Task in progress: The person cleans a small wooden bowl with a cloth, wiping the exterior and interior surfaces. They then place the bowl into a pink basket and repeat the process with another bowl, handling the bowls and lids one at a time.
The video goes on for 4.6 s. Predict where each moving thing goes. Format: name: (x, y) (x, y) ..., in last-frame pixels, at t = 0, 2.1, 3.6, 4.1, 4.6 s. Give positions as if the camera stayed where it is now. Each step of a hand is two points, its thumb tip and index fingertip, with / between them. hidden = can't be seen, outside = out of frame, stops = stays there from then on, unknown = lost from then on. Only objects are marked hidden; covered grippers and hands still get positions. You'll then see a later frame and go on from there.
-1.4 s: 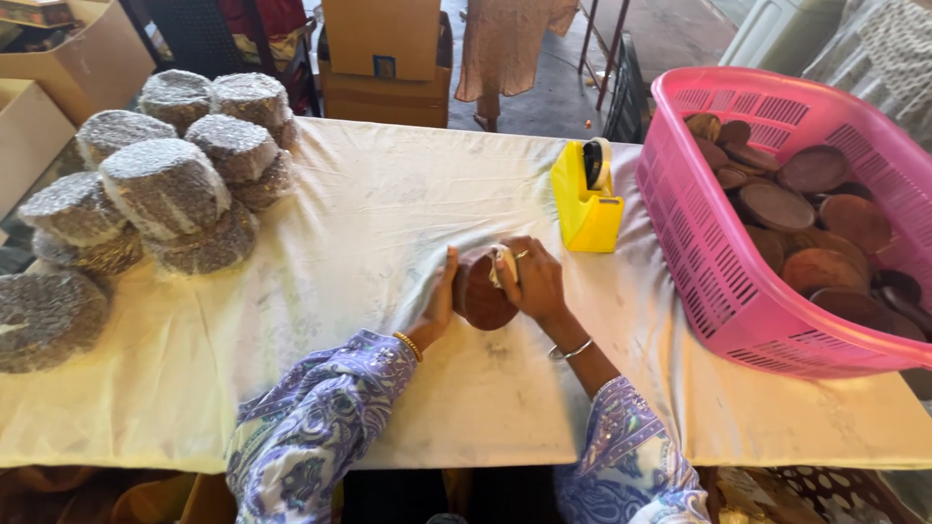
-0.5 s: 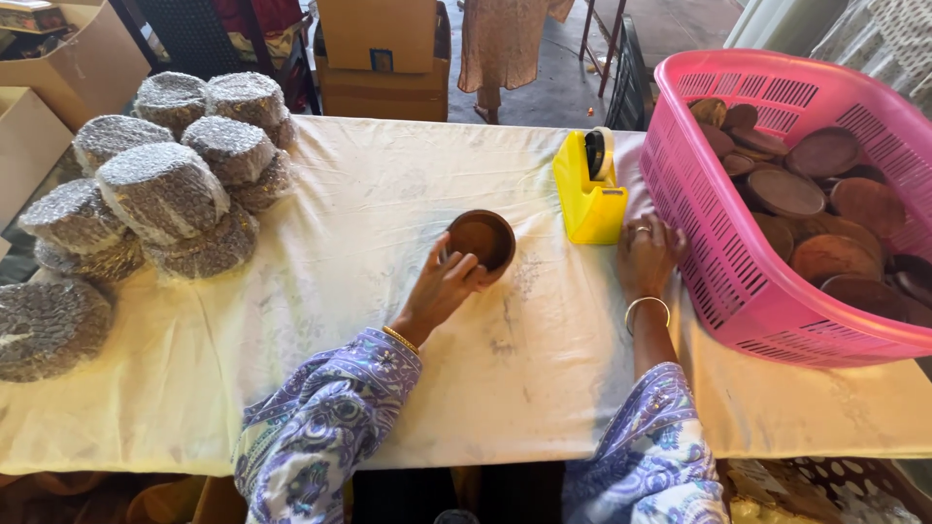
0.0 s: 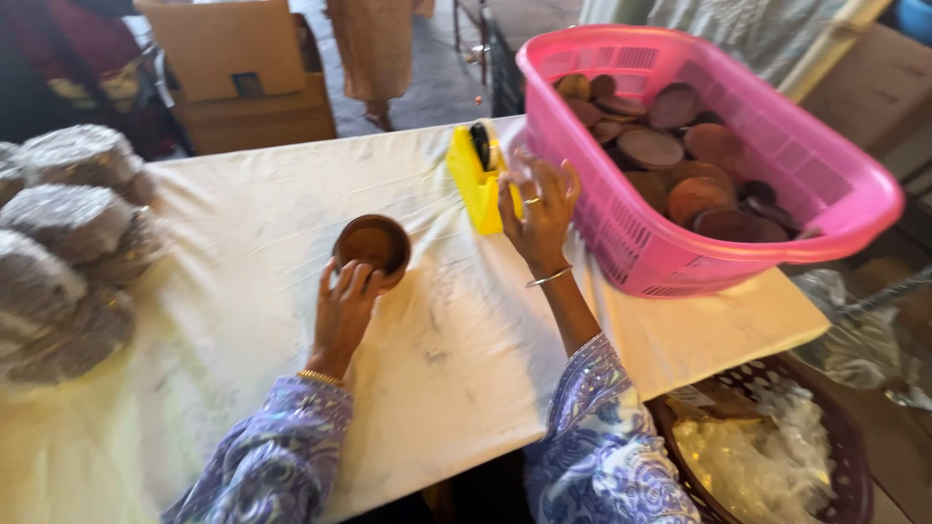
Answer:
small wooden bowl: (373, 252) hidden (375, 284) (376, 275) (382, 276)
right hand: (501, 184)/(507, 177) (646, 163)/(649, 137) (366, 297)/(371, 227) (373, 287)/(364, 226) (384, 289)/(369, 228)

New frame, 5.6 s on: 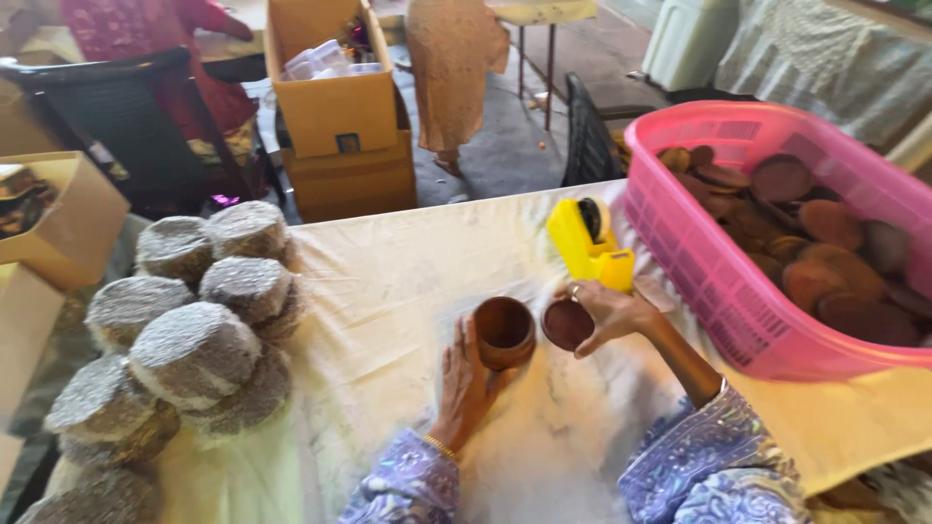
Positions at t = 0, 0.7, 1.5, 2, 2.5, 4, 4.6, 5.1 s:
small wooden bowl: (504, 332) (481, 337) (481, 337) (501, 331) (504, 334) (487, 327) stops
reddish wooden disc: (568, 323) (599, 333) stops
dark wooden disc: hidden hidden (760, 135) (518, 309) (505, 317) (832, 215) hidden hidden
left hand: (512, 371)/(465, 320) (482, 375)/(444, 325) unknown
right hand: (575, 354)/(553, 294) (789, 235)/(810, 179) (755, 178)/(782, 122) (539, 336)/(509, 274) (523, 351)/(504, 286) (853, 242)/(834, 175) (738, 207)/(717, 173) (788, 196)/(785, 192)

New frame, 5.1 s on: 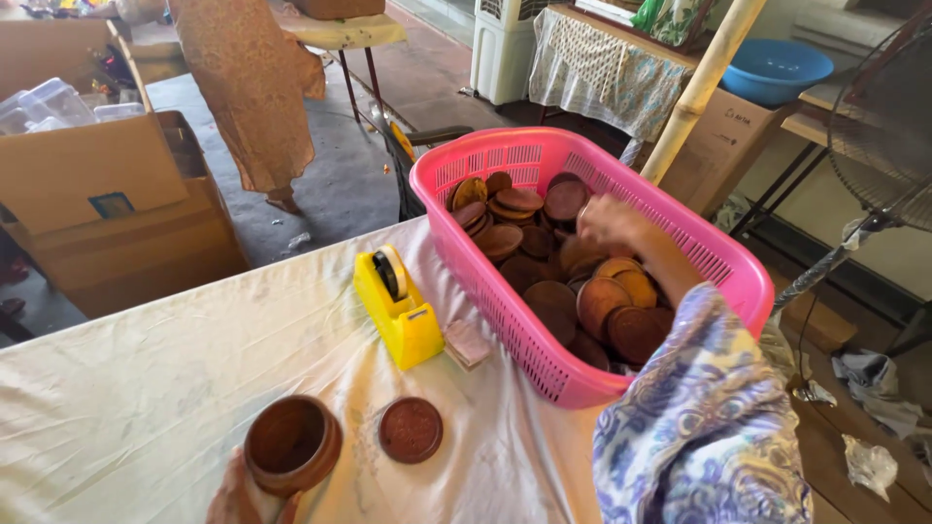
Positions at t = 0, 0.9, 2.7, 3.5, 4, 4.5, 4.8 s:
small wooden bowl: (293, 444) (307, 471) (302, 444) stops
brown wooden disc: hidden (305, 452) (296, 433) (296, 433) hidden hidden hidden
dark reddish-brown wooden disc: hidden hidden hidden (424, 362) (307, 420) (299, 427) (300, 429)
left hand: outside/(287, 488) (307, 521)/(251, 477) (295, 484)/(237, 447) (299, 491)/(237, 453) (306, 488)/(248, 448) (306, 491)/(248, 447) (308, 492)/(268, 441)
right hand: (590, 236)/(587, 232) (368, 472)/(331, 460) (577, 249)/(580, 242) (434, 333)/(425, 307) (320, 387)/(324, 375) (336, 443)/(315, 395) (328, 462)/(301, 402)

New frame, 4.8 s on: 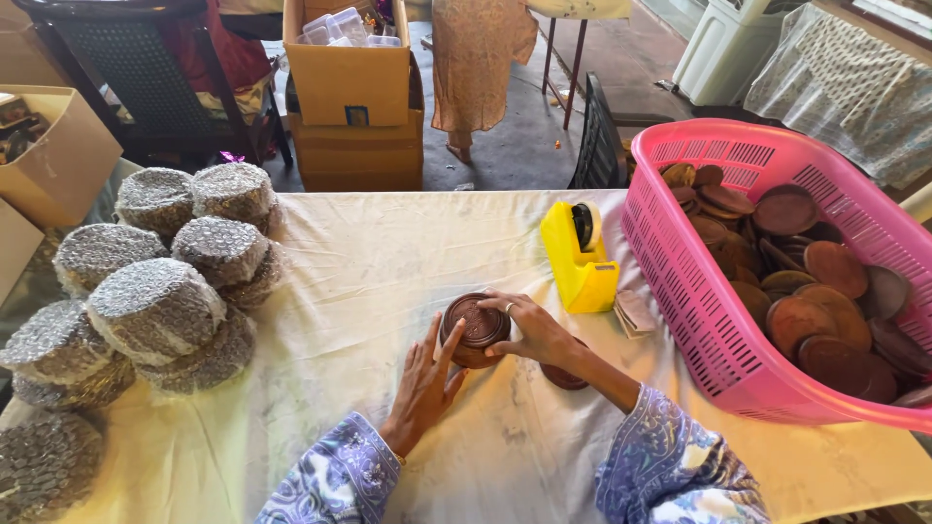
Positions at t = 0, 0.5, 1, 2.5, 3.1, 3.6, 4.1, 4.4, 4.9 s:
dark reddish-brown wooden disc: (475, 320) (438, 314) (426, 312) (429, 312) (428, 313) (429, 313) (429, 313) (427, 314) (441, 319)
left hand: (465, 372)/(453, 319) (422, 336)/(423, 319) (410, 329)/(418, 322) (413, 329)/(420, 318) (414, 329)/(421, 321) (415, 329)/(422, 321) (414, 330)/(420, 320) (414, 329)/(421, 321) (424, 335)/(427, 321)
right hand: (489, 355)/(482, 300) (491, 347)/(482, 312) (497, 310)/(501, 292) (483, 345)/(478, 310) (477, 355)/(479, 308) (496, 334)/(478, 313) (495, 338)/(479, 315) (505, 328)/(485, 309) (486, 346)/(484, 314)

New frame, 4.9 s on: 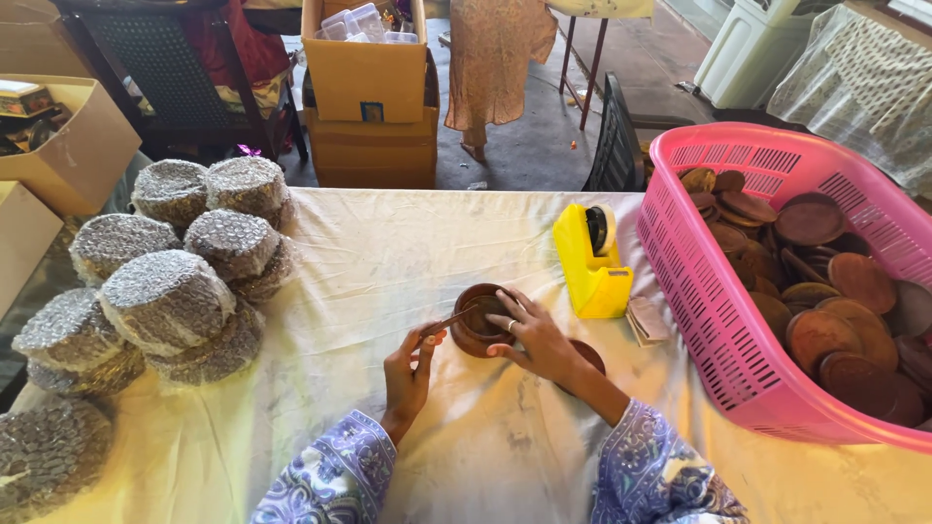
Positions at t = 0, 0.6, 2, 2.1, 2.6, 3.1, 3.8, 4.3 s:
small wooden bowl: (484, 320) (484, 320) (486, 368) (489, 371) (489, 329) (512, 305) (498, 323) (511, 313)
dark reddish-brown wooden disc: (449, 320) (499, 312) (489, 363) (493, 367) (487, 351) (481, 331) stops
left hand: (431, 336)/(435, 322) (451, 347)/(428, 312) (495, 410)/(464, 326) (492, 407)/(465, 332) (434, 340)/(415, 307) (455, 353)/(439, 310) (447, 341)/(431, 307) (448, 340)/(431, 308)
right hand: (494, 349)/(493, 316) (512, 324)/(501, 306) (499, 338)/(509, 339) (505, 339)/(507, 334) (494, 367)/(486, 327) (490, 343)/(523, 274) (492, 356)/(502, 302) (502, 339)/(517, 292)

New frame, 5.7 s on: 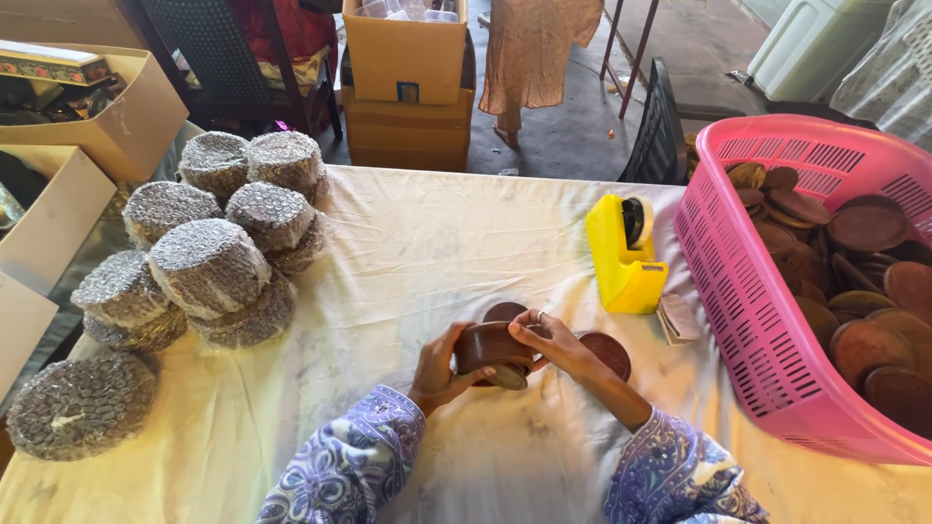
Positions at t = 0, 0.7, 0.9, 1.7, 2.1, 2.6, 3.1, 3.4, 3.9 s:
small wooden bowl: (492, 348) (467, 329) (470, 333) (475, 330) (385, 300) (490, 346) (489, 335) (447, 309) (438, 312)
brown wooden disc: hidden hidden hidden hidden (385, 298) (421, 321) (459, 344) (485, 361) (485, 361)
olive-brown wooden disc: (505, 376) (480, 348) (484, 352) (488, 348) (495, 371) (500, 362) (505, 353) (509, 347) (533, 348)
left hand: (496, 371)/(479, 321) (465, 331)/(442, 315) (470, 333)/(444, 313) (469, 332)/(440, 313) (358, 295)/(366, 297) (476, 362)/(468, 339) (496, 402)/(507, 357) (432, 315)/(418, 295) (431, 309)/(412, 286)
right hand: (517, 325)/(514, 324) (496, 365)/(515, 350) (494, 363)/(505, 353) (498, 358)/(502, 340) (507, 365)/(514, 364) (537, 337)/(509, 317) (516, 377)/(519, 304) (504, 370)/(504, 315) (530, 360)/(532, 318)

